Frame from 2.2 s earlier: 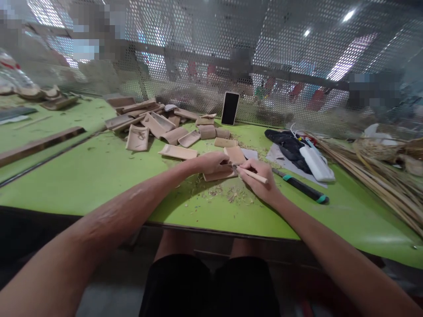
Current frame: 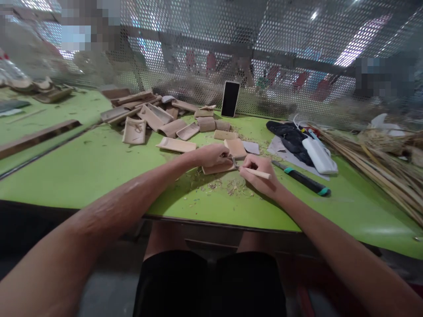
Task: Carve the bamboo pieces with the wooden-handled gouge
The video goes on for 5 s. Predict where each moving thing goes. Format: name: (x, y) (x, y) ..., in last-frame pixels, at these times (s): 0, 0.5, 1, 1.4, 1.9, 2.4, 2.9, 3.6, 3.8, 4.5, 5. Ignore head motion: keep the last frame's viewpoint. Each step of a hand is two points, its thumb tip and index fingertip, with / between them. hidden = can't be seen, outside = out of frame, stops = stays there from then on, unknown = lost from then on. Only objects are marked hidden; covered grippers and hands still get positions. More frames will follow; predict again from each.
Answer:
wooden-handled gouge: (254, 172) (253, 162) (249, 161) (246, 159) (247, 157) (248, 161) (244, 160) (243, 160) (240, 162) (242, 159) (240, 164)
right hand: (241, 169)/(246, 173) (240, 161)/(234, 158) (235, 164)/(231, 161) (232, 163)/(229, 159) (236, 162)/(233, 160) (239, 163)/(232, 159) (235, 165)/(226, 155) (235, 164)/(226, 153) (233, 168)/(223, 155) (236, 164)/(227, 153) (235, 168)/(225, 160)

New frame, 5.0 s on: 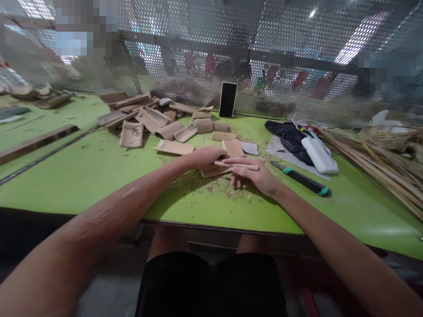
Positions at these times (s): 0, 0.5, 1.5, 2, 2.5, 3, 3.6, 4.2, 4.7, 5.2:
wooden-handled gouge: (237, 166) (238, 163) (240, 162) (263, 150) (254, 155) (254, 158) stops
right hand: (232, 169)/(222, 161) (233, 167)/(223, 159) (235, 166)/(226, 159) (246, 152)/(248, 155) (240, 157)/(240, 159) (241, 164)/(240, 162) (238, 160)/(241, 164) (238, 162)/(243, 166) (237, 160)/(239, 162) (234, 165)/(239, 168)

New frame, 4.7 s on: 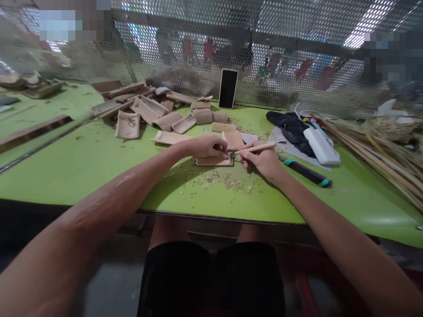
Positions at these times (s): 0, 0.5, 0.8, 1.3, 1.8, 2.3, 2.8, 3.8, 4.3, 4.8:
wooden-handled gouge: (256, 148) (255, 151) (254, 148) (254, 147) (253, 145) (259, 147) (259, 151) (256, 154) (262, 154) (256, 152)
curved bamboo piece with a grooved end: (215, 159) (213, 159) (212, 159) (213, 159) (218, 157) (222, 160) (221, 166) (225, 168) stops
left hand: (226, 157)/(224, 158) (225, 157)/(222, 158) (224, 156)/(221, 157) (224, 156)/(224, 156) (223, 154)/(233, 154) (233, 149)/(234, 151) (232, 155)/(232, 154) (232, 163)/(234, 156) stops
right hand: (238, 152)/(240, 153) (235, 156)/(240, 159) (236, 154)/(237, 157) (235, 151)/(238, 157) (235, 151)/(237, 155) (246, 147)/(247, 147) (242, 147)/(249, 157) (237, 152)/(243, 156) (242, 152)/(250, 157) (239, 152)/(244, 155)

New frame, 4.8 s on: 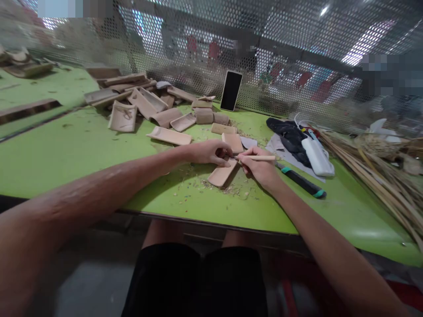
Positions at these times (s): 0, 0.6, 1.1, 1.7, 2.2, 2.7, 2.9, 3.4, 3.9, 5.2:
left hand: (231, 166)/(231, 160) (237, 170)/(232, 156) (233, 170)/(212, 168) stops
right hand: (238, 156)/(243, 160) (237, 157)/(242, 160) (240, 157)/(245, 161) (236, 154)/(240, 159) (236, 157)/(242, 164) (240, 158)/(245, 164) (237, 155)/(241, 161) (236, 157)/(241, 163) (241, 160)/(247, 164) (240, 162)/(247, 168)

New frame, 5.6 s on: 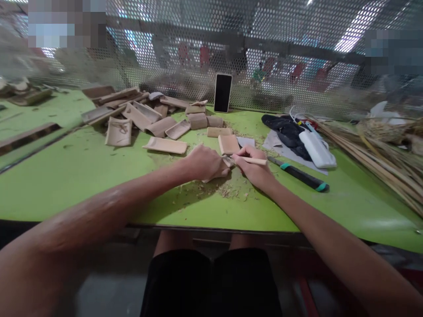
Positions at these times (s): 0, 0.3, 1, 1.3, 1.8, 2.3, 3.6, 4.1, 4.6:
wooden-handled gouge: (247, 159) (246, 158) (259, 155) (260, 155) (262, 156) (256, 156) stops
curved bamboo piece with a grooved end: (218, 168) (218, 169) (229, 162) (231, 161) (220, 162) (219, 162) (224, 169) stops
left hand: (230, 169)/(210, 169) (231, 171)/(211, 167) (235, 172)/(228, 159) (233, 170)/(229, 160) (229, 167)/(215, 161) (226, 168)/(213, 160) (226, 180)/(233, 169) (225, 182)/(232, 172) (221, 181)/(233, 171)
right hand: (233, 155)/(237, 162) (232, 155)/(236, 161) (239, 147)/(238, 152) (239, 148)/(239, 154) (242, 147)/(240, 156) (238, 149)/(238, 156) (233, 153)/(241, 165) (229, 157)/(245, 164) (231, 158)/(245, 163)

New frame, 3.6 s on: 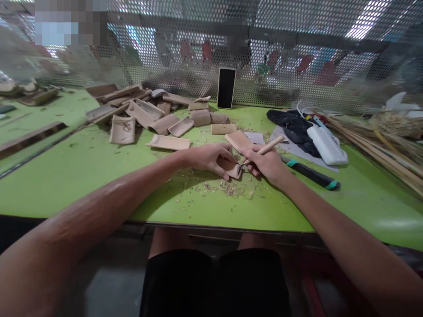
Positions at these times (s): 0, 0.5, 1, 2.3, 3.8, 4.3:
left hand: (231, 177)/(237, 167) (229, 180)/(237, 169) (226, 179)/(238, 168) (224, 181)/(237, 170) (225, 180)/(236, 170) (221, 181)/(235, 170)

